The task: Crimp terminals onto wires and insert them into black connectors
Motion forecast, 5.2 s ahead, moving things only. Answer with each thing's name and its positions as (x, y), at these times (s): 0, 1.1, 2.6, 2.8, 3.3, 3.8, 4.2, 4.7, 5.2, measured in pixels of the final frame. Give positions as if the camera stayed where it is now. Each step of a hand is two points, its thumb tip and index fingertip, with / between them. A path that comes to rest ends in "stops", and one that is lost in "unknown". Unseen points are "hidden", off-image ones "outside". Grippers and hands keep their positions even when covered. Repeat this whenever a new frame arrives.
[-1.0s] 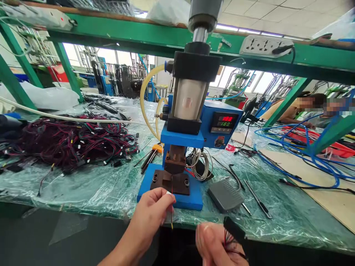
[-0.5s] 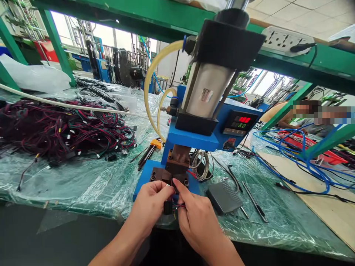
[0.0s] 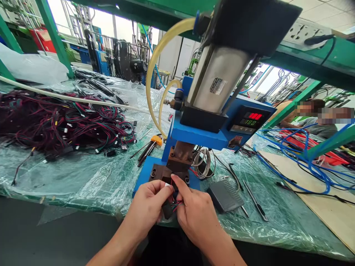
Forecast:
red and black wire harness with black connector: (172, 207) (230, 204) (238, 214) (230, 222) (215, 221) (201, 222) (192, 228) (191, 226) (191, 205)
left hand: (175, 183)/(170, 198) (174, 183)/(171, 201) (174, 185)/(171, 202) (176, 183)/(175, 199) (181, 181)/(180, 196) (185, 224)/(185, 237) (189, 230)/(186, 241) (194, 241)/(180, 260) (184, 224)/(183, 243)
right hand: (184, 203)/(172, 176) (227, 203)/(227, 195) (231, 209)/(227, 197) (219, 220)/(212, 218) (218, 225)/(210, 236) (202, 232)/(196, 236) (188, 238)/(188, 244) (188, 229)/(189, 235) (193, 206)/(195, 226)

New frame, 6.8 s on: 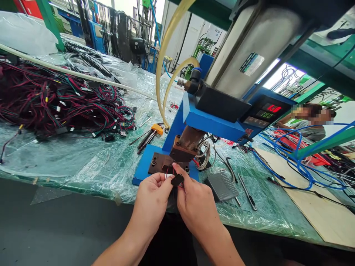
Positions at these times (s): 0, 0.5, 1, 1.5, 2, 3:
red and black wire harness with black connector: (178, 182) (192, 197) (233, 206) (235, 204) (233, 204) (242, 246)
right hand: (181, 184)/(174, 164) (195, 196)/(188, 172) (226, 199)/(225, 187) (229, 197)/(225, 187) (227, 197)/(224, 188) (234, 230)/(214, 215)

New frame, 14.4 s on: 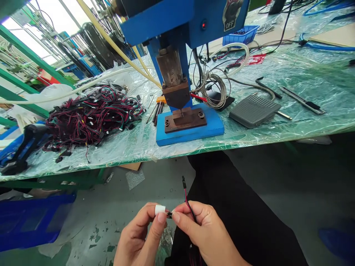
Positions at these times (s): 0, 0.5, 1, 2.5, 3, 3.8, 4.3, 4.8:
red and black wire harness with black connector: (190, 209) (187, 212) (181, 212) (185, 217) (188, 217) (188, 219) (188, 217) (193, 216)
left hand: (167, 211)/(168, 219) (168, 214)/(169, 221) (169, 215)/(169, 224) (168, 223)/(170, 233) (171, 219)/(169, 216) (169, 214)/(171, 212) (170, 214)/(171, 210) (161, 206)/(168, 201)
right hand: (171, 211)/(171, 223) (172, 216)/(175, 222) (172, 225)/(172, 231) (173, 219)/(175, 240) (172, 218)/(173, 234) (173, 218)/(181, 240) (173, 218)/(185, 238) (179, 210)/(178, 225)

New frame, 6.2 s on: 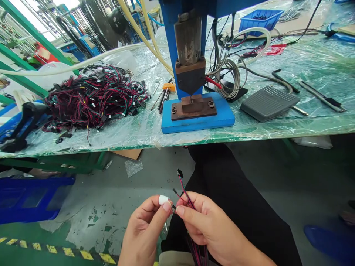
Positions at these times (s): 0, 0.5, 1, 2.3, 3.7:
red and black wire harness with black connector: (190, 204) (194, 205) (195, 207) (190, 210) (200, 216)
left hand: (169, 202)/(170, 206) (170, 202)/(171, 207) (166, 204)/(165, 205) (167, 207)/(167, 212) (166, 210)/(167, 206)
right hand: (176, 206)/(181, 212) (176, 204)/(182, 215) (175, 205)/(180, 220) (175, 210)/(178, 226) (173, 209)/(173, 227)

